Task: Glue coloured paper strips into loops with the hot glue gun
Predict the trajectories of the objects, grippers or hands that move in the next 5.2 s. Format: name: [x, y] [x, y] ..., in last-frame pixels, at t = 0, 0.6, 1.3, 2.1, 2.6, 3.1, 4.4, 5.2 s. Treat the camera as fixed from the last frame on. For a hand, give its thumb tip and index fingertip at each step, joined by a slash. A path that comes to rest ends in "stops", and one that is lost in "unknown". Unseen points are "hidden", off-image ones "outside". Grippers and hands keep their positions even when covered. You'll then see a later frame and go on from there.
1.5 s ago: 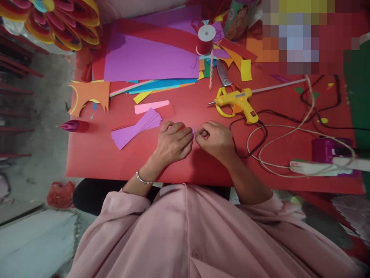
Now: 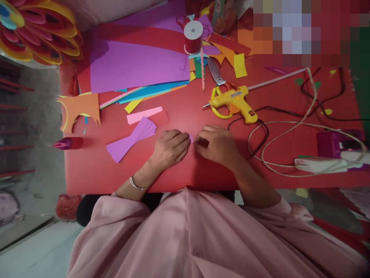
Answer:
right hand: [197, 141]/[197, 144] [196, 139]/[195, 141] [196, 138]/[196, 142] [195, 138]/[197, 142] [196, 138]/[197, 142] [195, 138]/[197, 142] [193, 144]/[190, 130] [189, 148]/[185, 133]

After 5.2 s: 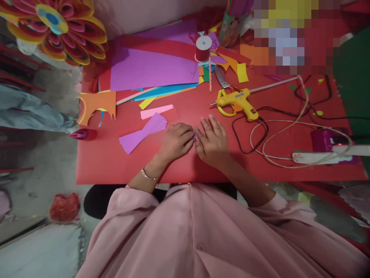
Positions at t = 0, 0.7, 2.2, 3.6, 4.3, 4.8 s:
yellow hot glue gun: [239, 99] [239, 99] [239, 99] [239, 97] [216, 117] [216, 116]
purple paper strip loop: [195, 133] [184, 137] [189, 138] [194, 138] [193, 137] [187, 136]
left hand: [195, 138]/[195, 136] [170, 148]/[163, 143] [189, 146]/[179, 118] [191, 137]/[188, 129] [190, 137]/[186, 127] [193, 142]/[182, 122]
right hand: [196, 142]/[193, 128] [191, 137]/[187, 126] [192, 138]/[187, 130] [234, 106]/[244, 102] [210, 124]/[221, 118] [214, 122]/[222, 115]

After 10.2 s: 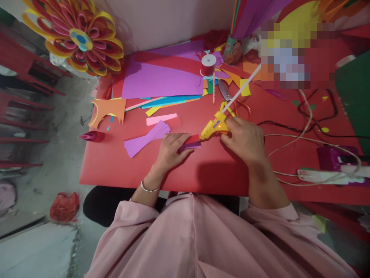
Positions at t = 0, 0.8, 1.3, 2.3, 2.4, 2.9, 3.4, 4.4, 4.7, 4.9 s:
yellow hot glue gun: [216, 125] [216, 125] [220, 121] [203, 117] [200, 117] [202, 124] [204, 124] [206, 125] [205, 125] [212, 128]
long red paper strip: [193, 139] [193, 139] [174, 128] [159, 130] stops
left hand: [194, 149]/[190, 135] [195, 150]/[191, 135] [178, 143]/[171, 125] [204, 126]/[206, 117] [202, 122]/[206, 117] [209, 123]/[206, 122] [210, 130]/[208, 124] [213, 131]/[211, 128] [212, 130]/[210, 127] [217, 135]/[218, 128]
right hand: [226, 132]/[224, 126] [223, 133]/[224, 126] [221, 128]/[225, 119] [210, 134]/[205, 120] [210, 135]/[212, 120] [248, 124]/[241, 118] [249, 120]/[245, 123] [246, 118]/[243, 130] [244, 118]/[242, 128] [249, 124]/[244, 124]

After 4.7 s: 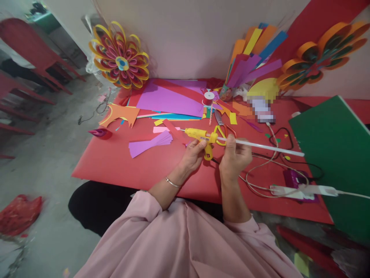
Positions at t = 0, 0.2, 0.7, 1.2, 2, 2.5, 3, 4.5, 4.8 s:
yellow hot glue gun: [203, 137] [208, 140] [217, 143] [225, 139] [229, 139] [228, 137] [223, 135] [220, 140] [220, 140]
purple paper strip loop: [192, 149] [192, 149] [192, 149] [192, 149] [192, 149] [192, 149] [200, 142] [173, 160] [164, 159]
long red paper strip: [175, 131] [175, 131] [175, 131] [176, 135] [179, 138] [179, 138] [178, 133] [147, 146] [134, 137]
left hand: [208, 140]/[207, 140] [211, 144]/[212, 141] [215, 148]/[218, 148] [163, 119]/[161, 119] [166, 126]/[163, 123] [164, 130]/[162, 126] [161, 122]/[158, 120] [121, 155]/[120, 145] [156, 156]/[160, 146]
right hand: [230, 134]/[229, 143] [233, 139]/[231, 141] [221, 147]/[222, 145] [233, 143]/[231, 146] [236, 143]/[234, 144] [235, 140]/[232, 143] [229, 137]/[226, 138] [184, 164]/[179, 160] [177, 162]/[172, 160]

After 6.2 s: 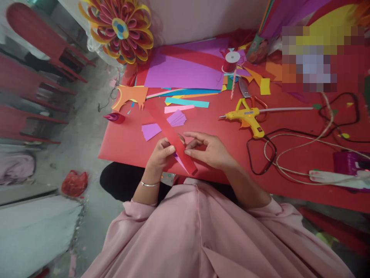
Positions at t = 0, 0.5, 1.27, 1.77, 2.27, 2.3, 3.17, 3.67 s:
purple paper strip loop: [180, 161] [177, 157] [192, 140] [191, 138] [192, 139] [192, 139] [191, 140] [196, 138]
long red paper strip: [169, 134] [163, 134] [166, 138] [164, 140] [166, 139] [166, 139] [167, 140] [171, 137]
left hand: [175, 147]/[180, 145] [170, 143]/[175, 142] [182, 132]/[179, 139] [180, 132]/[178, 140] [180, 132]/[179, 140] [180, 132]/[179, 140] [182, 134]/[180, 142] [139, 125]/[146, 123]
right hand: [185, 152]/[181, 134] [205, 136]/[204, 120] [205, 150]/[210, 126] [201, 151]/[207, 124] [201, 145]/[205, 125] [201, 145]/[205, 125] [201, 146]/[203, 127] [204, 143]/[207, 127]

